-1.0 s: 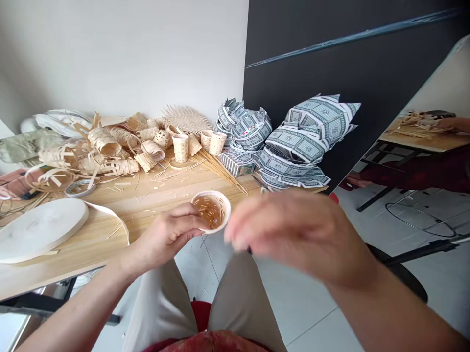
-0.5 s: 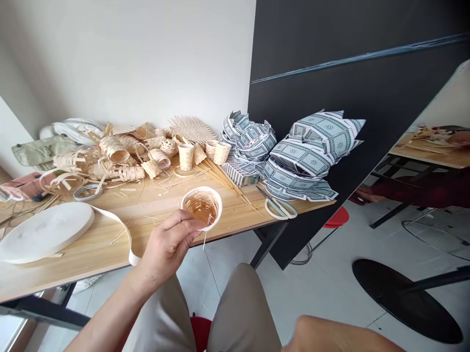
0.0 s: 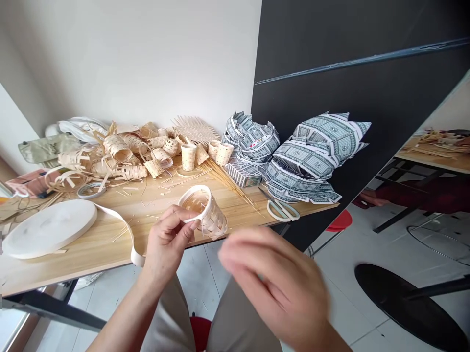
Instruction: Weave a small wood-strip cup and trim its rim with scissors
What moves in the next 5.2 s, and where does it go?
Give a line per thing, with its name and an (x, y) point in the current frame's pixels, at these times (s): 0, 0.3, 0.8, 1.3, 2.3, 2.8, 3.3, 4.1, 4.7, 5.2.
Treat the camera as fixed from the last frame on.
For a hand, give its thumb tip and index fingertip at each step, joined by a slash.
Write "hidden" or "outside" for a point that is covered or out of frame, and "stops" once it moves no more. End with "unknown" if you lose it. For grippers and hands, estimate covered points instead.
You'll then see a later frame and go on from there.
white fabric tape strip: (133, 244) (132, 256) stops
thin sewing needle with thread: hidden hidden hidden hidden (227, 224) (216, 223) (214, 224) (215, 225) (221, 233) (218, 232)
left hand: (199, 221)/(201, 222) (209, 223)/(207, 226) (213, 223)/(210, 228) (214, 222)/(211, 229) (210, 225)/(209, 229) (206, 220)/(204, 222) (204, 220)/(203, 221) (205, 219)/(206, 217) (205, 231)/(211, 230) (211, 237)/(217, 238)

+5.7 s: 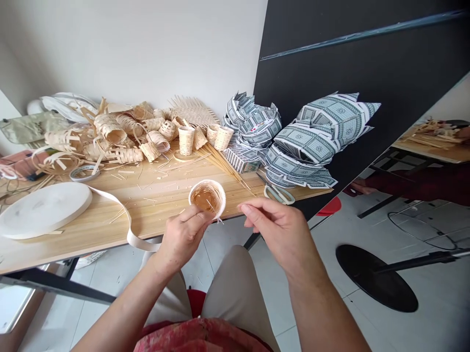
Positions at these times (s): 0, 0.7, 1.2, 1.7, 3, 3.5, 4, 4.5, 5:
small woven wood-strip cup with white rim: (207, 200) (207, 208) (210, 210) (212, 208) (213, 230) (207, 206) (209, 203) (204, 215) (205, 217)
white fabric tape strip: (131, 237) (131, 238) (131, 238) (131, 237) (129, 238) (132, 236) (130, 237) (145, 255) (141, 254)
thin sewing needle with thread: (211, 205) hidden hidden hidden (218, 208) hidden hidden hidden (205, 184)
left hand: (207, 217)/(214, 217) (210, 228)/(218, 231) (212, 230)/(222, 227) (213, 228)/(221, 225) (213, 218)/(214, 218) (209, 212)/(204, 198) (203, 209)/(194, 207) (203, 198)/(198, 192) (204, 194)/(195, 192)
right hand: (241, 204)/(235, 212) (223, 216)/(229, 224) (221, 210)/(223, 225) (225, 217)/(224, 214) (222, 196)/(218, 203) (222, 192)/(214, 200) (222, 191)/(214, 198) (215, 193)/(212, 198) (219, 190)/(216, 198)

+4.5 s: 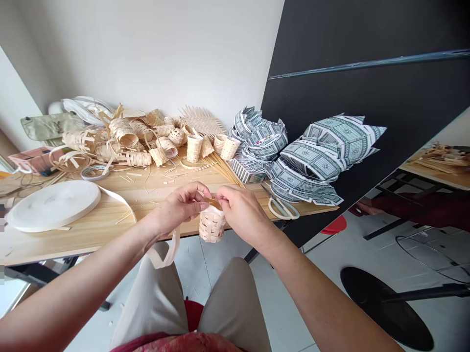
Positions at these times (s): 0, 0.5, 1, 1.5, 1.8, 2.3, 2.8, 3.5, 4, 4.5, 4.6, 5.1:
small woven wood-strip cup with white rim: (212, 222) (213, 224) (215, 227) (214, 227) (212, 226) (209, 216) (213, 220) (214, 203) (213, 206) (213, 209) stops
white fabric tape strip: (154, 257) (151, 255) (149, 252) (143, 243) (145, 243) (152, 246) (156, 246) (137, 215) stops
thin sewing needle with thread: hidden (214, 191) (218, 191) (218, 190) (215, 188) (212, 189) (218, 189) (226, 213) hidden hidden hidden hidden
left hand: (214, 205)/(208, 199) (215, 202)/(205, 199) (213, 203)/(215, 205) (211, 206)/(214, 212) (208, 208)/(213, 213) (216, 213)/(212, 217) (221, 214)/(219, 219) (208, 221)/(217, 227) (203, 225)/(206, 231) (199, 229)/(205, 234) (200, 229)/(207, 234) (200, 233)/(216, 234)
right hand: (223, 201)/(220, 206) (228, 199)/(225, 206) (232, 199)/(225, 206) (229, 199)/(225, 205) (228, 198)/(223, 203) (226, 197)/(219, 201) (232, 199)/(223, 202) (247, 210)/(229, 216) (249, 212)/(237, 227) (247, 216)/(238, 230) (247, 215)/(238, 229) (244, 218)/(234, 230)

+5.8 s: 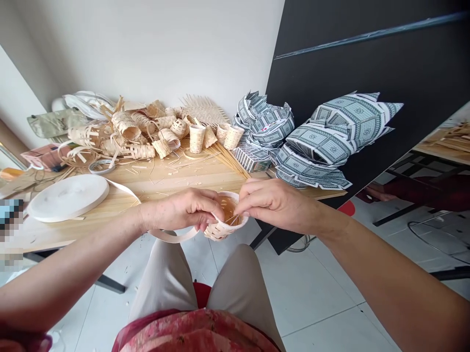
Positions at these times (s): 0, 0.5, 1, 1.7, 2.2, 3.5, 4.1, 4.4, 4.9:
small woven wood-strip cup with white rim: (226, 216) (226, 217) (221, 227) (222, 216) (220, 196) (207, 189) stops
white fabric tape strip: (158, 234) (168, 236) (162, 234) (148, 209) (150, 215) (149, 223) stops
thin sewing needle with thread: (232, 219) hidden hidden hidden (216, 226) hidden (224, 208) (226, 205) (230, 202)
left hand: (218, 221)/(223, 232) (223, 219)/(228, 227) (222, 213)/(223, 217) (223, 216)/(225, 221) (215, 215)/(224, 217) (202, 208)/(212, 207) (217, 206)/(217, 211) (220, 208)/(220, 213) (216, 206)/(218, 212)
right hand: (240, 207)/(235, 218) (228, 214)/(230, 225) (230, 211)/(230, 218) (227, 213)/(225, 215) (245, 185)/(238, 193) (221, 213)/(217, 215) (227, 204)/(228, 200) (226, 205)/(225, 203) (231, 205)/(231, 206)

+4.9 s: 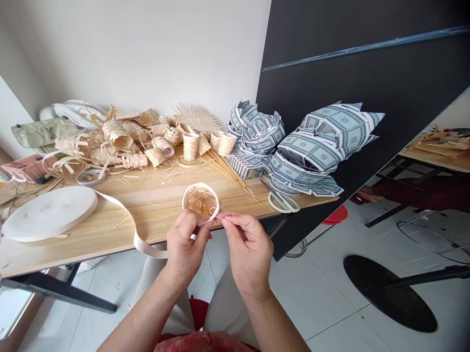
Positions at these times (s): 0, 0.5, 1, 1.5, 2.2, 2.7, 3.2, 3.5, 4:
small woven wood-strip cup with white rim: (201, 203) (203, 205) (214, 213) (222, 219) (218, 215) (211, 210) (210, 210) (210, 210) (199, 202)
thin sewing needle with thread: (224, 216) (243, 215) (247, 216) (244, 207) (231, 213) (221, 220) (220, 221) (221, 221) (221, 226)
left hand: (209, 221)/(212, 227) (209, 222)/(208, 227) (219, 222)/(211, 225) (217, 219)/(212, 223) (214, 218)/(210, 219) (211, 216)/(208, 217) (211, 216)/(209, 217) (213, 217)/(210, 217) (206, 221)/(213, 218)
right hand: (225, 219)/(225, 221) (227, 222)/(226, 220) (227, 228)/(226, 225) (239, 214)/(232, 204) (237, 222)/(227, 215) (237, 229)/(221, 225) (239, 231)/(221, 227) (239, 232)/(222, 231) (238, 236)/(221, 236)

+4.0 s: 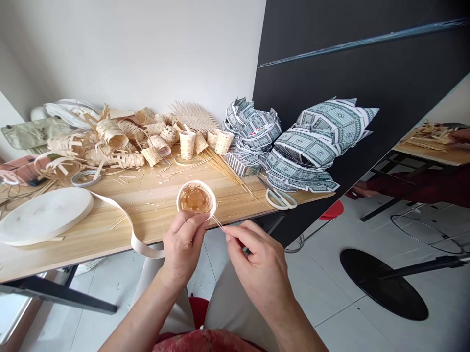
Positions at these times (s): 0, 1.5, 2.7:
small woven wood-strip cup with white rim: (196, 201) (215, 210) (222, 218)
white fabric tape strip: (135, 242) (131, 245) (149, 235)
left hand: (204, 220)/(211, 217) (196, 212)/(192, 216) (203, 215)/(224, 196)
right hand: (236, 234)/(219, 234) (236, 220)/(240, 204) (224, 180)/(217, 197)

